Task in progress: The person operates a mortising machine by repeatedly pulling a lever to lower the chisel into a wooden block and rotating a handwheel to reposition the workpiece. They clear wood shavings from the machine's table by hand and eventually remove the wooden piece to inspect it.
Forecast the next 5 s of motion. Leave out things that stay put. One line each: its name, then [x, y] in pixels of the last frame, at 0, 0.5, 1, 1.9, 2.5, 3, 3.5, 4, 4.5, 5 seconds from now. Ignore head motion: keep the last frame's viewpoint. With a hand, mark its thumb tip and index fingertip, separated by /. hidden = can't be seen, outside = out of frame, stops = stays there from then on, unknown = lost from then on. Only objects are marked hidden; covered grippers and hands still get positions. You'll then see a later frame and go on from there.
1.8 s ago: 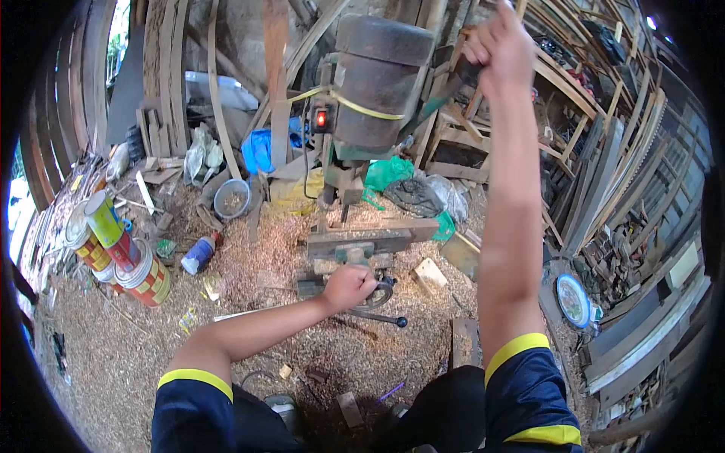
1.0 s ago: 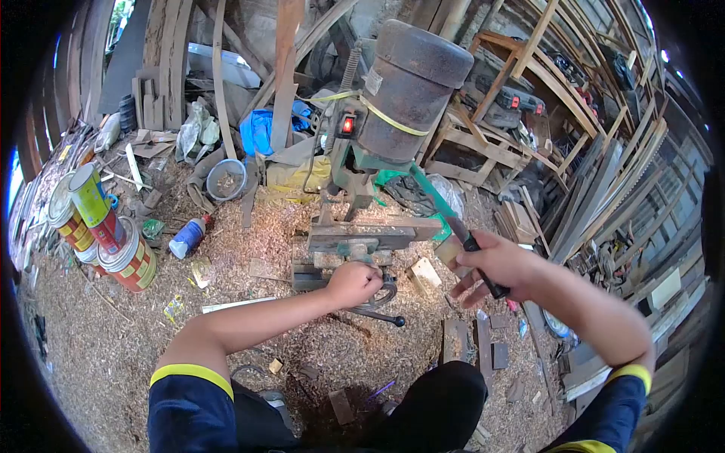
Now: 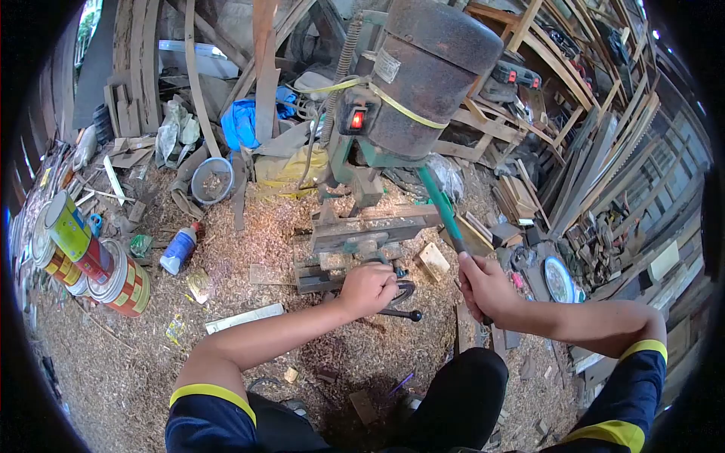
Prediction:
green machine lever with black grip: [451, 226] [446, 231] [439, 232] [436, 235] [421, 237] [414, 235] [411, 236] [407, 236] [414, 237] [582, 209]
right hand: [459, 252]/[464, 277] [453, 259]/[456, 283] [445, 263]/[446, 285] [441, 265]/[438, 287] [431, 269]/[424, 277] [427, 269]/[409, 276] [424, 267]/[402, 280] [419, 264]/[395, 274] [426, 266]/[411, 274] [603, 149]/[589, 153]

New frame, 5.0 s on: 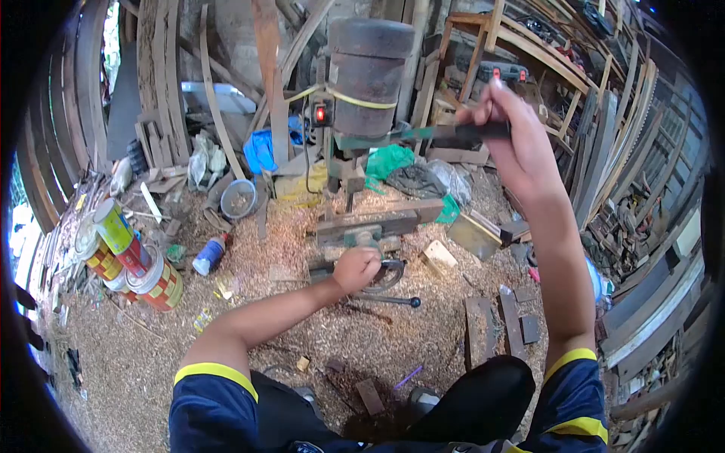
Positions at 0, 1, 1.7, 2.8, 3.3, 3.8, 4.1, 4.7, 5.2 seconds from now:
green machine lever with black grip: [451, 133] hidden hidden [450, 19] [450, 19] [434, 75] [445, 135] [430, 182] [423, 185]
right hand: [490, 87]/[482, 96] [393, 292]/[405, 308] [394, 297]/[407, 309] [423, 261]/[437, 269] outside [489, 0]/[475, 16] [547, 136]/[505, 168] [441, 205]/[441, 197] [434, 214]/[449, 227]

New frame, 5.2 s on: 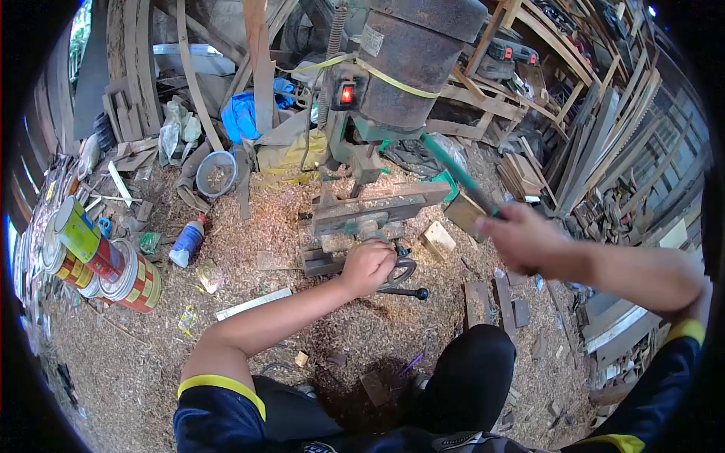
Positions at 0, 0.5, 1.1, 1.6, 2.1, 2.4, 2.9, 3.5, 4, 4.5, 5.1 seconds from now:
green machine lever with black grip: [470, 187] [451, 198] [452, 202] [426, 211] [441, 211] [411, 209] [420, 211] [409, 207] [443, 209] [537, 101] hidden
right hand: [478, 221]/[492, 236] [456, 231]/[465, 248] [457, 231]/[461, 248] [433, 245]/[433, 263] [457, 231]/[452, 257] [421, 244]/[408, 247] [431, 243]/[414, 260] [420, 241]/[403, 255] [448, 248]/[446, 225] [599, 60]/[581, 57] [427, 225]/[425, 224]

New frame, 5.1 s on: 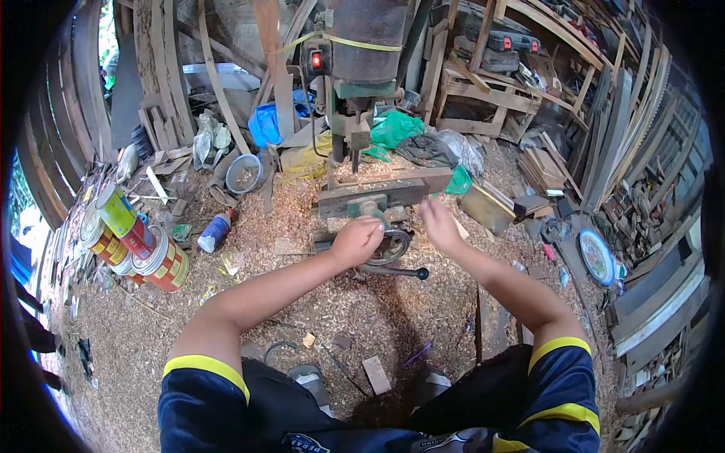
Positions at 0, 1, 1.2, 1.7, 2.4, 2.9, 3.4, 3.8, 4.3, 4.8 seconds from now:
green machine lever with black grip: hidden hidden hidden hidden [439, 62] [404, 146] [410, 149] [409, 171] [404, 189] [409, 182]
right hand: [422, 204]/[423, 205] [407, 261]/[407, 267] [410, 254]/[405, 270] outside [537, 2]/[519, 42] [532, 218]/[477, 247] [432, 197]/[448, 200] [447, 187]/[433, 220] [421, 220]/[406, 231] [433, 202]/[426, 225]

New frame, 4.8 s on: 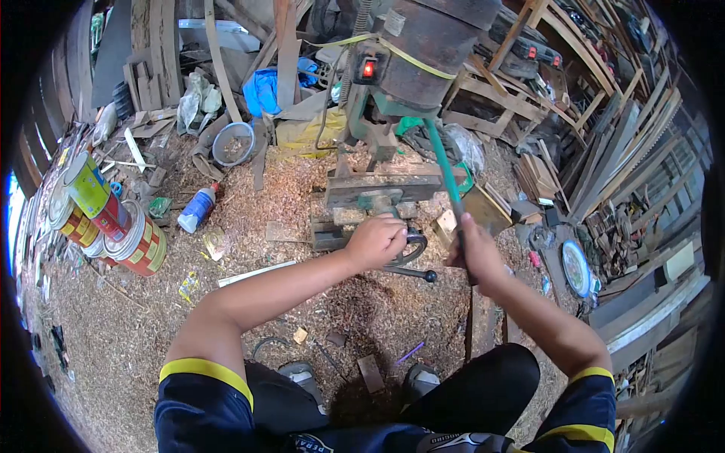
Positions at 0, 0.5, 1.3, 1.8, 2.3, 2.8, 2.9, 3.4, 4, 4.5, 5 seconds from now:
green machine lever with black grip: [451, 190] [524, 50] hidden hidden hidden hidden hidden outside [498, 22] [517, 160] [500, 154]
right hand: [466, 213]/[453, 234] [612, 21]/[588, 10] [418, 254]/[424, 281] [419, 266]/[430, 285] [414, 264]/[421, 282] [424, 248]/[429, 276] [432, 240]/[437, 269] [538, 33]/[525, 43] outside [621, 218]/[566, 238] [508, 181]/[515, 191]

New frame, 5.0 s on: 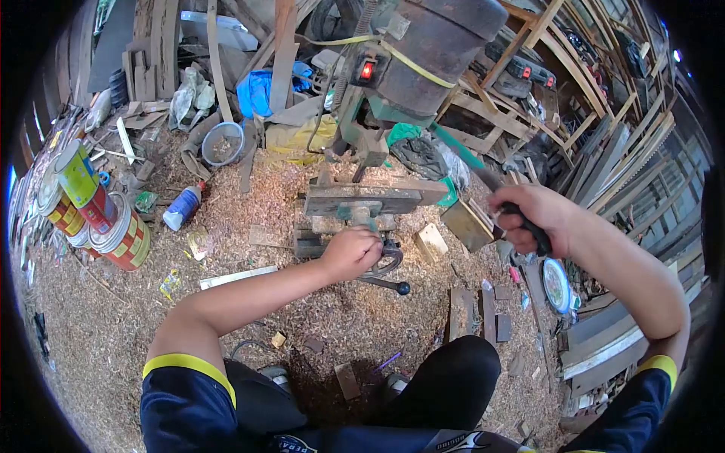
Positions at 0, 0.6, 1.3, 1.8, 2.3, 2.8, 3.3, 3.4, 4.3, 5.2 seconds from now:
green machine lever with black grip: [485, 176] [455, 199] [433, 205] [415, 203] [409, 204] [476, 193] [501, 59] [489, 55] hidden hidden
right hand: [491, 201]/[497, 211] [488, 204]/[455, 236] [448, 230]/[423, 249] [419, 237]/[395, 250] [415, 235]/[393, 259] [491, 214]/[486, 197] [583, 20]/[555, 17] [572, 33]/[541, 21] [395, 276]/[394, 295] [398, 275]/[395, 291]

